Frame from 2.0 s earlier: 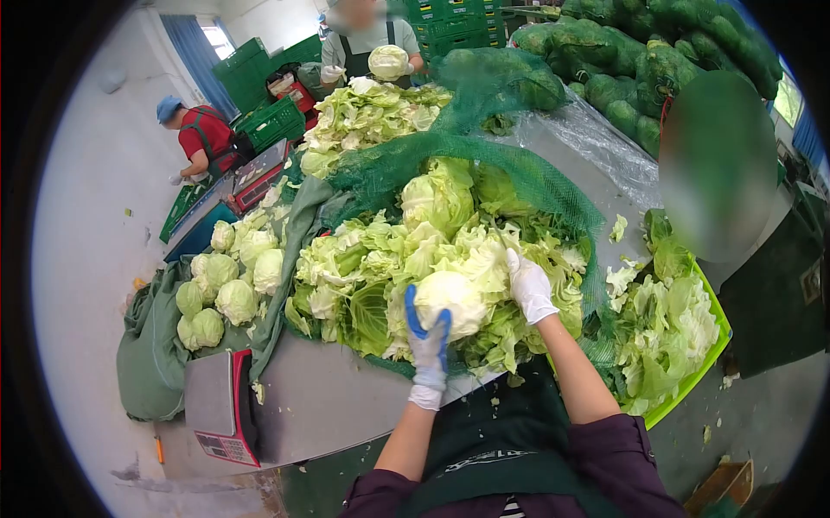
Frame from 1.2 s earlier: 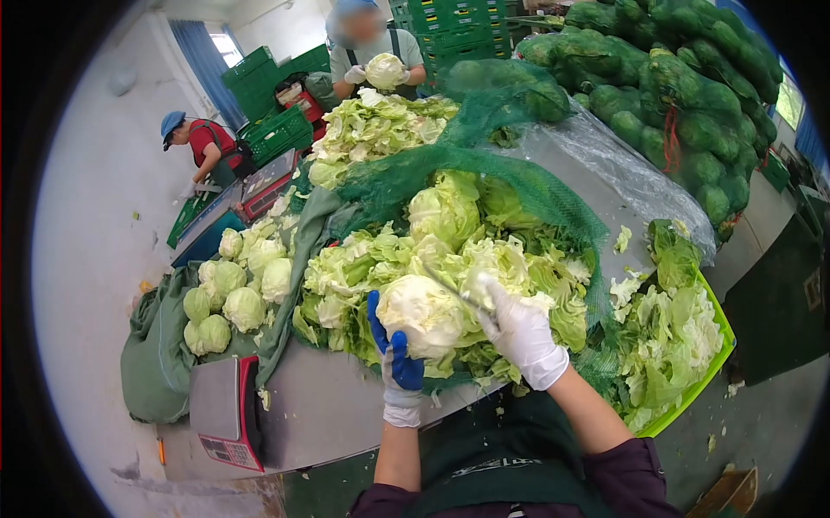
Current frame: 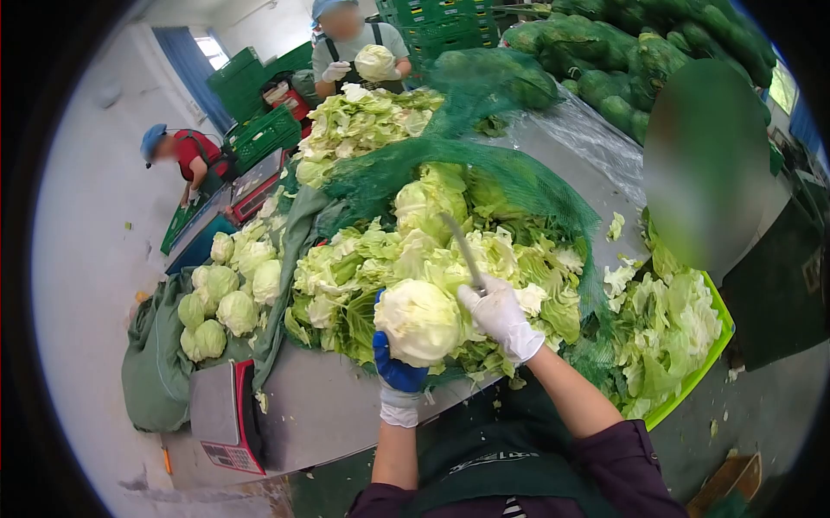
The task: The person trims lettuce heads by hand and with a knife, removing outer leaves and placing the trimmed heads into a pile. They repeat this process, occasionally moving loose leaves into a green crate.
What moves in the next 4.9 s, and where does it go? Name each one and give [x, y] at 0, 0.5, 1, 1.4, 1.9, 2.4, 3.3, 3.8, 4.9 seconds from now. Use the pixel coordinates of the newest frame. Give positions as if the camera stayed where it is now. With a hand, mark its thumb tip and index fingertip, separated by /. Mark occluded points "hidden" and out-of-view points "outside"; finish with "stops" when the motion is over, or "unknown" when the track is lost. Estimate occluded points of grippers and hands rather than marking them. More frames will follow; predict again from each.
small pale lettuce head: [419, 321] [414, 293] [399, 311] [391, 315] [384, 325] [416, 343] [394, 329] [391, 334] [224, 288]
curved knife: [464, 253] [444, 267] [462, 257] [474, 250] [488, 243] [439, 270] [440, 331] [494, 254] [485, 276]
left hand: [376, 334]/[386, 300] [387, 321]/[386, 285] [361, 328]/[376, 299] [349, 331]/[379, 296] [343, 340]/[377, 307] [368, 336]/[398, 309] [347, 344]/[379, 310] [343, 343]/[386, 310] [205, 294]/[215, 273]
right hand: [457, 292]/[465, 289] [423, 324]/[456, 257] [478, 281]/[495, 260] [499, 251]/[512, 233] [480, 273]/[489, 275] [432, 318]/[438, 315] [429, 350]/[438, 341] [480, 294]/[484, 294] [485, 302]/[506, 265]

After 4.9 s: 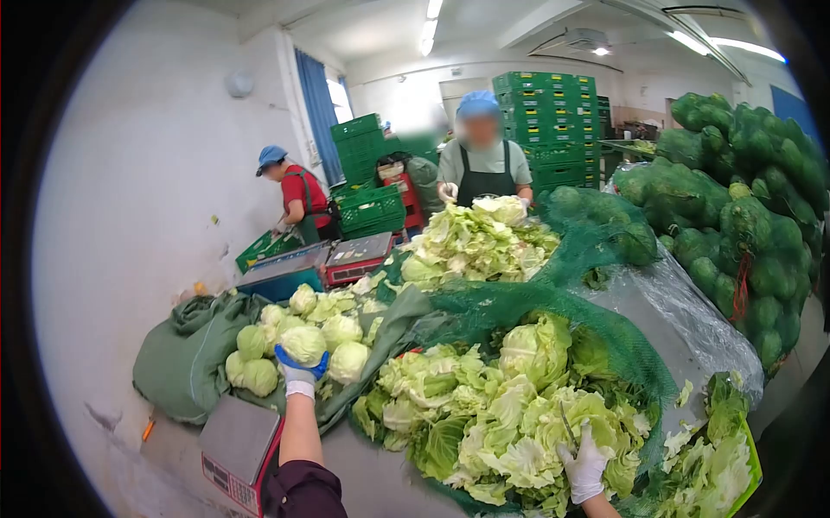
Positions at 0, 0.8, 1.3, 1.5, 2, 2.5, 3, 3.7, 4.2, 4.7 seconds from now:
curved knife: [568, 427] [566, 427] [565, 427] [565, 426] [563, 425] [564, 426] [565, 427] [626, 415] [603, 375] [580, 338]
green mesh bag: [580, 313] [580, 313] [580, 313] [580, 313] [580, 313] [580, 313] [580, 313] [580, 313] [600, 296] [608, 303]
left hand: [282, 343]/[299, 329] [487, 450]/[491, 417] [500, 464]/[502, 435] [500, 463]/[501, 435] [502, 464]/[502, 435] [501, 464]/[501, 434] [500, 463]/[501, 435] [491, 446]/[495, 422] [501, 337]/[501, 323] [512, 319]/[518, 321]
right hand: [560, 450]/[590, 422] [561, 450]/[588, 424] [561, 450]/[588, 425] [561, 450]/[589, 424] [559, 450]/[584, 427] [561, 449]/[582, 430] [562, 450]/[590, 423] [616, 421]/[625, 404] [624, 316]/[623, 323] [566, 342]/[566, 360]

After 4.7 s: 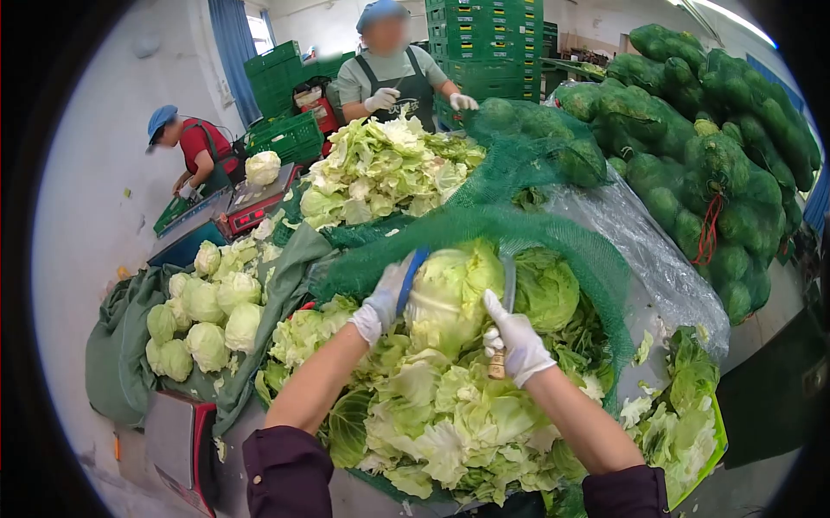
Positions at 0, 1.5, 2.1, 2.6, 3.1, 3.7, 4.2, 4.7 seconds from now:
large lettuce head: [450, 293] [447, 375] [477, 450] [515, 462] [461, 396] [445, 376] [496, 418] [452, 436]
curved knife: [507, 287] [502, 341] [544, 431] [533, 437] [498, 377] [498, 362] [513, 360] [526, 357]
left hand: [417, 259]/[427, 260] [413, 403]/[394, 346] [458, 476]/[443, 406] [520, 482]/[516, 430] [440, 377]/[439, 339] [407, 339]/[421, 321] [521, 411]/[514, 362] [433, 447]/[407, 393]
right hand: [486, 293]/[490, 315] [474, 385]/[488, 364] [521, 471]/[540, 445] [537, 471]/[548, 463] [505, 415]/[506, 410] [504, 397]/[504, 393] [533, 431]/[534, 425] [509, 394]/[514, 397]

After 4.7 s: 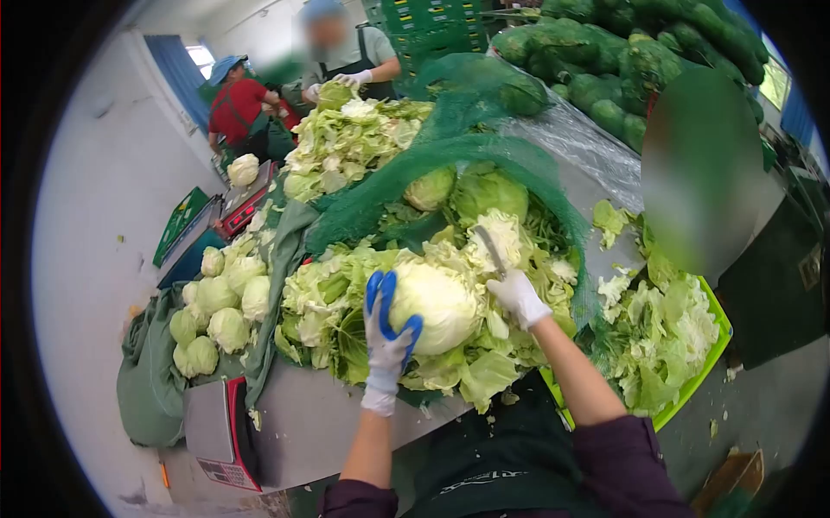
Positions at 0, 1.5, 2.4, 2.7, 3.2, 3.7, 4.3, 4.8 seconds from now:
large lettuce head: [431, 308] [419, 318] [387, 327] [378, 309] [428, 309] [439, 306] [455, 301] [446, 309]
curved knife: [492, 250] [484, 245] [478, 268] [425, 232] [494, 209] [496, 242] [496, 270] [481, 263]
left hand: [417, 320]/[388, 279] [426, 334]/[392, 293] [367, 336]/[350, 308] [349, 323]/[342, 301] [396, 314]/[377, 293] unknown
right hand: [484, 284]/[491, 289] [483, 254]/[503, 240] [457, 303]/[490, 254] [417, 296]/[434, 259] [471, 270]/[468, 277] unknown

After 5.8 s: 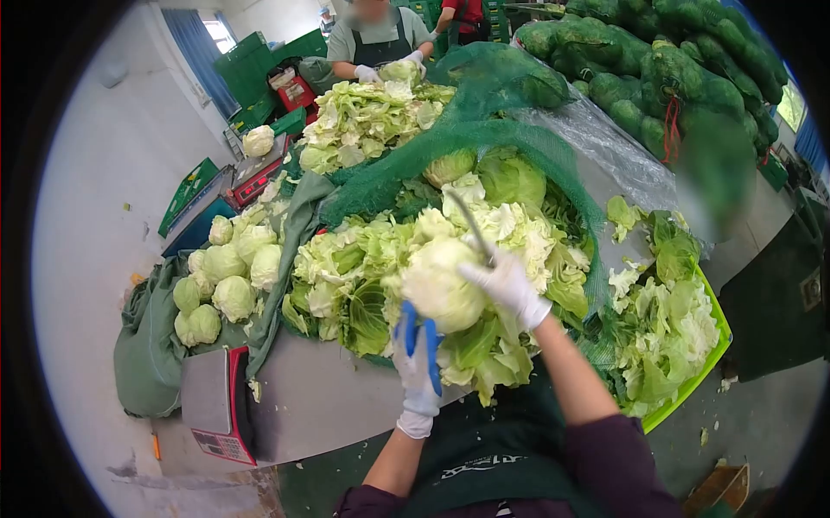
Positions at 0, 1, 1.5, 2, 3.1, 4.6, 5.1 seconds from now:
large lettuce head: [444, 284] [472, 275] [461, 283] [432, 269] [472, 253] [429, 268] [443, 278]
curved knife: [471, 225] [516, 210] [476, 194] [474, 252] [489, 209] hidden [494, 209]
left hand: [424, 325]/[413, 304] [461, 270]/[442, 242] [451, 298]/[432, 276] [418, 294]/[398, 275] [467, 231]/[458, 214] [424, 268]/[395, 241] [459, 267]/[449, 230]
right hand: [458, 269]/[470, 244] [522, 220]/[535, 233] [464, 232]/[502, 201] [448, 297]/[470, 262] [502, 221]/[522, 231] [448, 259]/[465, 223] [469, 254]/[475, 242]

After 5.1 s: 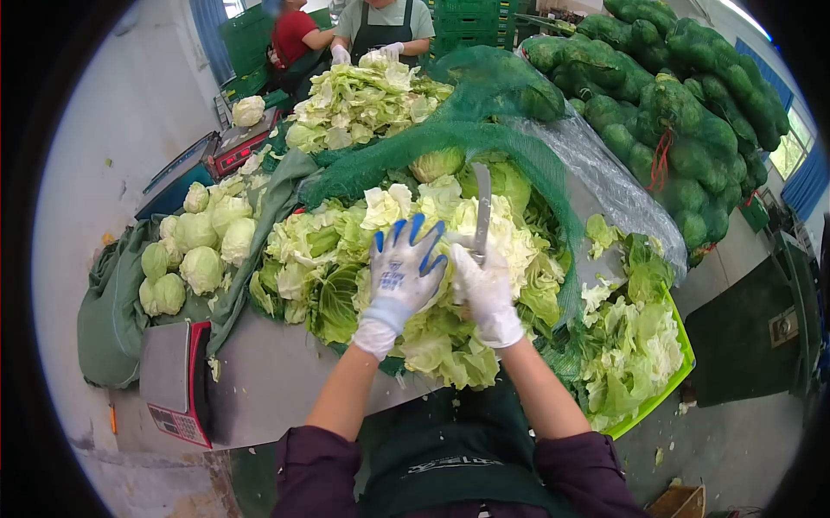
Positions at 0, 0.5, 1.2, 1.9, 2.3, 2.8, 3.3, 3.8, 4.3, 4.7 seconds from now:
large lettuce head: [421, 272] [398, 279] [386, 293] [313, 275] [323, 292] [331, 270] [412, 277] [415, 271] [412, 270] [405, 282]
curved knife: [482, 210] [449, 225] [390, 245] [413, 202] [385, 211] [431, 194] [453, 251] [421, 249] [422, 228] [441, 222]
left hand: [439, 262]/[434, 225] [411, 288]/[398, 247] [408, 314]/[368, 268] [327, 301]/[285, 280] [315, 320]/[302, 283] [295, 344]/[262, 262] [404, 281]/[379, 248] [416, 263]/[393, 243] [428, 254]/[396, 235] [423, 290]/[387, 247]
right hand: [451, 251]/[458, 240] [436, 243]/[451, 243] [378, 255]/[406, 255] [403, 232]/[416, 227] [358, 277]/[367, 272] [377, 300]/[394, 233] [449, 287]/[462, 252] [436, 275]/[461, 241] [443, 250]/[465, 241] [445, 227]/[456, 238]

